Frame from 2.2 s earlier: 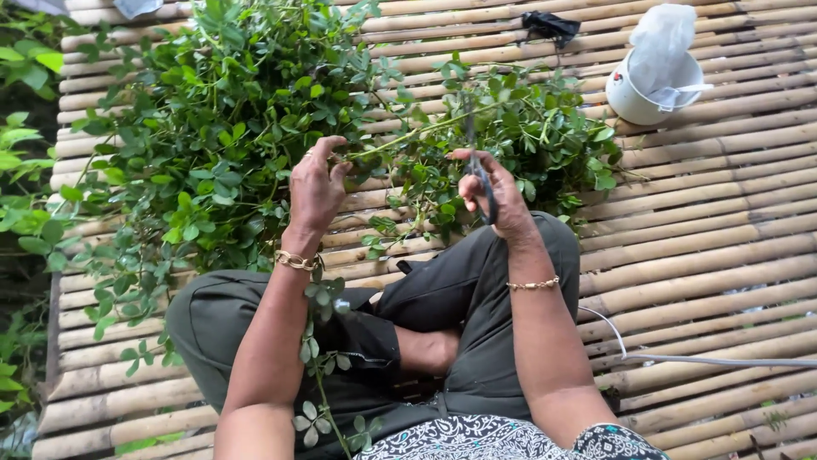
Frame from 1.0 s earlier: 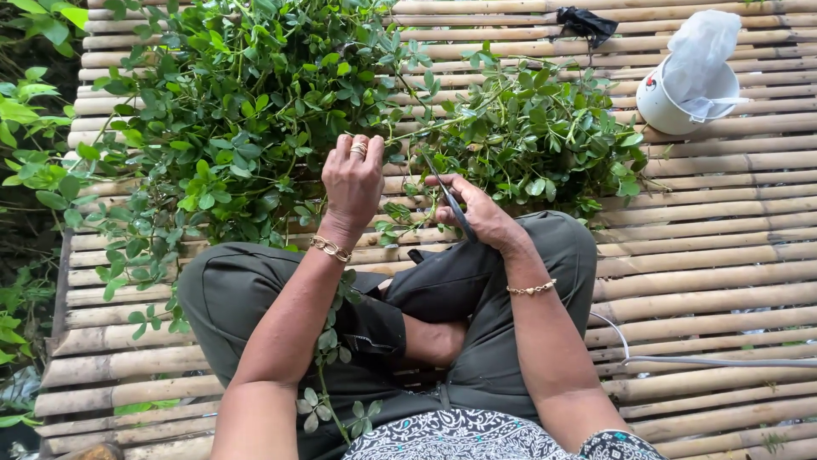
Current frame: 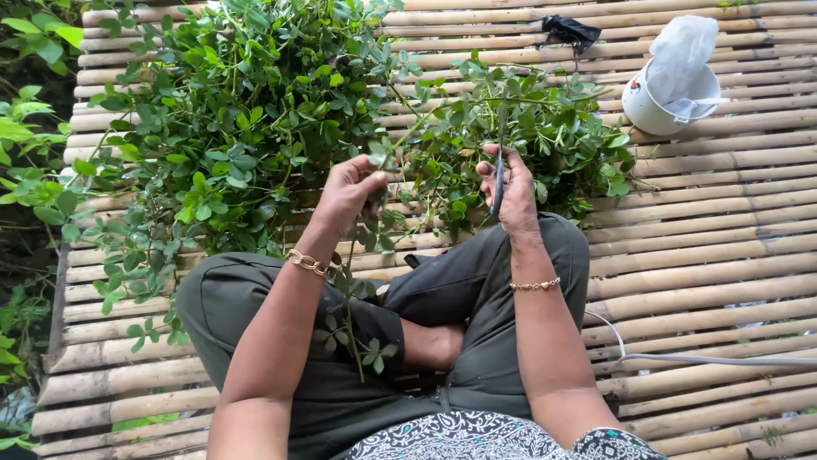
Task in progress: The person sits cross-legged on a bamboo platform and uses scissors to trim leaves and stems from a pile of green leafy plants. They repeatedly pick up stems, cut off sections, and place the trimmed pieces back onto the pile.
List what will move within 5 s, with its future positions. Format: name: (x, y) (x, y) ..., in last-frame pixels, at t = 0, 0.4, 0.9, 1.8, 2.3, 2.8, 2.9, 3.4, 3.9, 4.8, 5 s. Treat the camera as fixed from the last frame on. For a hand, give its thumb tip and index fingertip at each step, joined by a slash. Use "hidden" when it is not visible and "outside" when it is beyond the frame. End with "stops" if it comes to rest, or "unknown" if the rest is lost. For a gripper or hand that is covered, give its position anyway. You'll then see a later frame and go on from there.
dark metal scissors: (499, 160) (472, 174) (469, 177) (520, 156) (466, 189) (514, 156) (519, 154) (517, 153) (520, 152) (465, 191) (466, 191)
long leafy vine: (386, 160) (387, 159) (399, 167) (389, 143) (412, 155) (429, 155) (424, 140) (427, 147) (413, 156) stops
left hand: (389, 176)/(391, 165) (386, 175)/(393, 165) (396, 185)/(404, 171) (379, 170)/(388, 169) (389, 182)/(398, 180) (413, 204)/(390, 177) (416, 214)/(404, 189) (376, 200)/(378, 152) (380, 184)/(379, 163) (378, 170)/(384, 174) (372, 171)/(383, 168)
right hand: (478, 165)/(486, 149) (472, 198)/(454, 167) (462, 189)/(450, 177) (499, 158)/(499, 147) (459, 207)/(448, 184) (497, 163)/(493, 150) (505, 158)/(497, 150) (511, 159)/(495, 148) (525, 157)/(497, 147) (448, 205)/(445, 184) (449, 204)/(445, 187)

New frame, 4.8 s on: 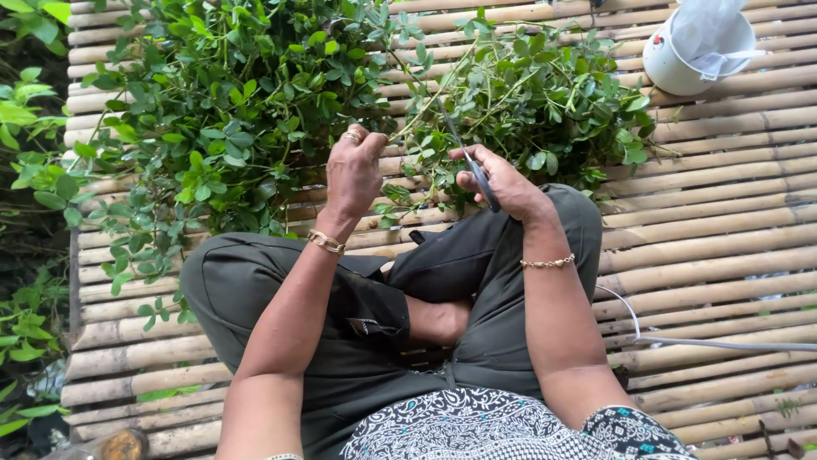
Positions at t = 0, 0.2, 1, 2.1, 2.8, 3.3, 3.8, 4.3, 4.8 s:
dark metal scissors: (470, 162) (471, 162) (590, 107) (458, 169) (479, 140) (520, 121) (470, 166) (512, 134) (569, 118)
leafy green stem: hidden hidden hidden (407, 83) (438, 104) (444, 97) (416, 89) hidden hidden
left hand: (378, 143)/(384, 146) (372, 143)/(383, 140) (294, 154)/(299, 150) (373, 118)/(366, 114) (412, 131)/(376, 88) (401, 137)/(410, 148) (391, 129)/(401, 140) (399, 127)/(406, 124) (240, 150)/(192, 134)
right hand: (453, 177)/(450, 156) (453, 177)/(450, 159) (581, 106)/(576, 93) (447, 188)/(438, 156) (483, 157)/(457, 139) (519, 127)/(496, 119) (449, 181)/(448, 150) (503, 124)/(491, 125) (554, 114)/(571, 93)

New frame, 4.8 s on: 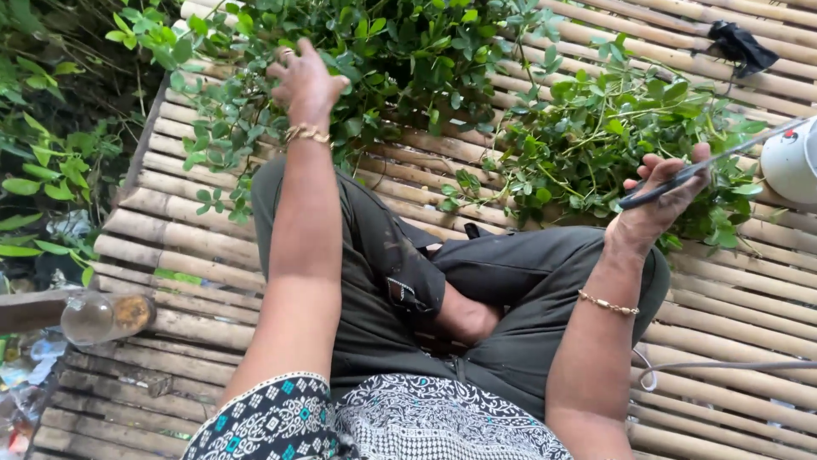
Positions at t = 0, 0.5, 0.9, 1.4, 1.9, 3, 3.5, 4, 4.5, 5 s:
dark metal scissors: (689, 171) (679, 160) (677, 166) (670, 163) (655, 160) (644, 161) (580, 171) (530, 183) (569, 165) (542, 192)
leafy green stem: hidden (349, 49) outside (328, 6) outside (425, 56) (494, 46) (534, 117) (544, 117) (532, 127)
left hand: (344, 80)/(306, 47) (353, 89)/(348, 70) (325, 42)/(321, 18) outside (343, 16)/(348, 13) (464, 53)/(466, 60) (472, 74)/(473, 61) (506, 129)/(522, 98) (513, 142)/(519, 127) (499, 122)/(502, 115)
right hand: (680, 161)/(699, 147) (659, 160)/(674, 141) (657, 166)/(672, 146) (646, 165)/(664, 146) (628, 162)/(653, 142) (616, 165)/(642, 143) (570, 199)/(562, 155) (522, 198)/(511, 170) (568, 189)/(544, 157) (528, 212)/(520, 174)

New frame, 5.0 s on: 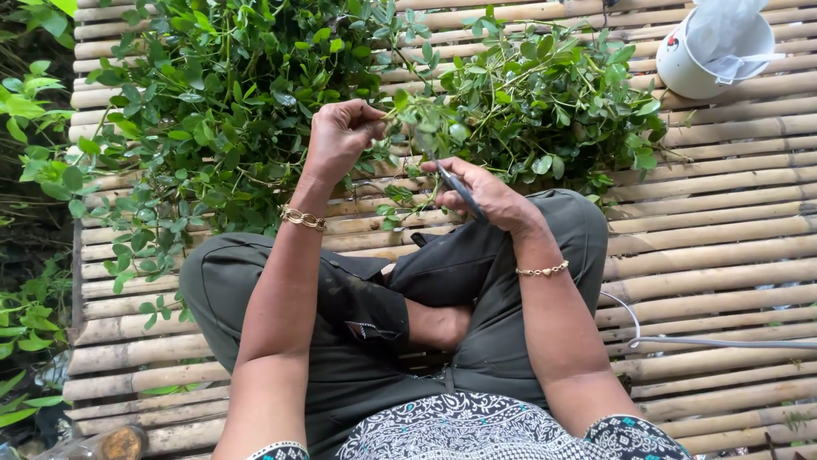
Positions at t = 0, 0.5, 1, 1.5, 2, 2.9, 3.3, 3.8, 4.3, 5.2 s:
dark metal scissors: (448, 176) (453, 159) (491, 120) (494, 133) (658, 102) (472, 159) (457, 166) (580, 117) (549, 110) (522, 115)
leafy green stem: (419, 120) (408, 132) (434, 122) (468, 135) (616, 100) hidden hidden hidden hidden hidden
leafy green stem: hidden hidden hidden hidden (378, 147) (415, 41) (443, 70) (585, 67) hidden hidden
leafy green stem: hidden hidden hidden hidden hidden hidden hidden hidden (295, 136) (265, 13)
left hand: (387, 126)/(387, 119) (386, 131)/(385, 130) (414, 128)/(415, 138) (443, 149)/(436, 159) (391, 182)/(374, 188) (382, 103)/(385, 99) (397, 116)/(403, 113) (258, 82)/(259, 81) (307, 178)/(314, 178) (261, 90)/(269, 96)
right hand: (439, 201)/(426, 166) (446, 179)/(434, 160) (473, 152)/(474, 113) (458, 159)/(473, 116) (606, 105)/(669, 102) (444, 173)/(450, 134) (433, 197)/(436, 154) (577, 112)/(564, 100) (529, 121)/(559, 86) (501, 131)/(515, 98)

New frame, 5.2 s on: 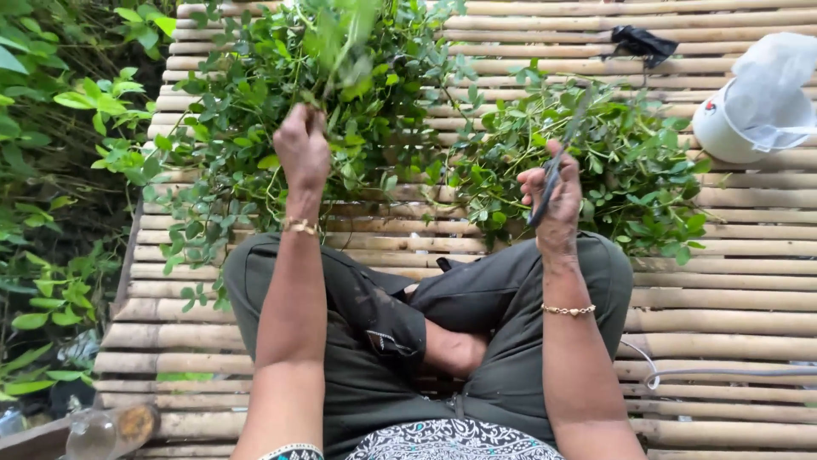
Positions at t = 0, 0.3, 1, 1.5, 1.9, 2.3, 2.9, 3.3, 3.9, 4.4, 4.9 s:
dark metal scissors: (557, 161) (500, 192) (499, 192) (480, 211) (471, 215) (475, 207) (545, 168) (547, 166) (548, 170) (514, 182) (499, 188)
leafy green stem: (340, 54) (424, 80) (487, 118) (439, 113) (457, 133) (453, 118) (516, 133) (511, 135) (460, 167) (422, 193) hidden
left hand: (325, 116)/(331, 122) (388, 145)/(390, 143) (414, 170)/(413, 170) (423, 160)/(412, 141) (438, 172)/(425, 147) (438, 164)/(417, 137) (451, 203)/(458, 187) (450, 177)/(453, 173) (435, 165)/(437, 162) (401, 148)/(407, 145) (395, 152)/(394, 136)
right hand: (535, 174)/(552, 146) (486, 208)/(484, 169) (480, 210)/(482, 177) (471, 239)/(461, 203) (461, 241)/(454, 208) (466, 234)/(459, 205) (544, 185)/(523, 158) (536, 174)/(526, 161) (533, 175)/(526, 163) (508, 186)/(495, 177) (476, 196)/(485, 179)

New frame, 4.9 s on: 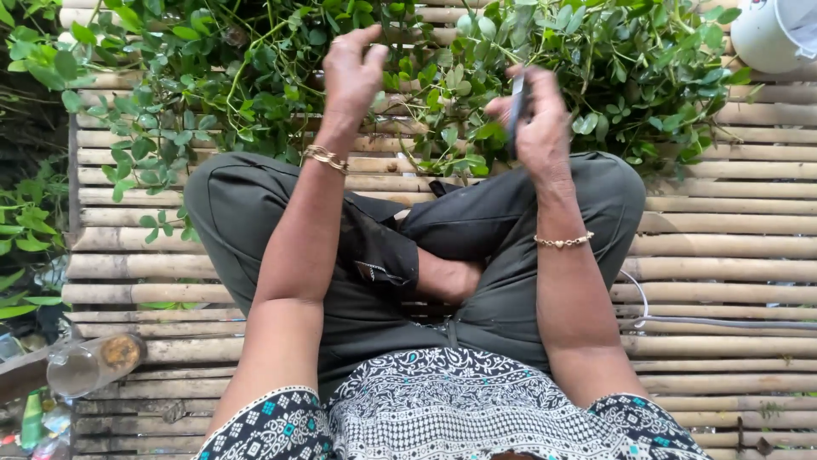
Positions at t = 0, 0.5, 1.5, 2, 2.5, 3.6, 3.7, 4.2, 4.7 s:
dark metal scissors: (518, 96) (463, 156) (631, 83) (608, 60) (483, 117) (501, 106) (497, 104) (460, 129) (472, 114)
small pile of leafy cuttings: (594, 77) (594, 77) (688, 56) (697, 69) stops
leafy green stem: hidden hidden (272, 34) outside (400, 6) hidden hidden hidden hidden
leafy green stem: hidden hidden hidden hidden hidden outside outside outside (426, 25)
left hand: (387, 43)/(385, 21) outside (273, 62)/(272, 48) outside (386, 21)/(381, 22) outside outside outside (410, 7)/(412, 12)
right hand: (489, 106)/(502, 83) (459, 167)/(455, 163) (616, 48)/(619, 62) (601, 71)/(607, 39) (466, 146)/(463, 107) (514, 92)/(494, 79) (498, 102)/(487, 80) (456, 155)/(442, 118) (486, 114)/(450, 125)

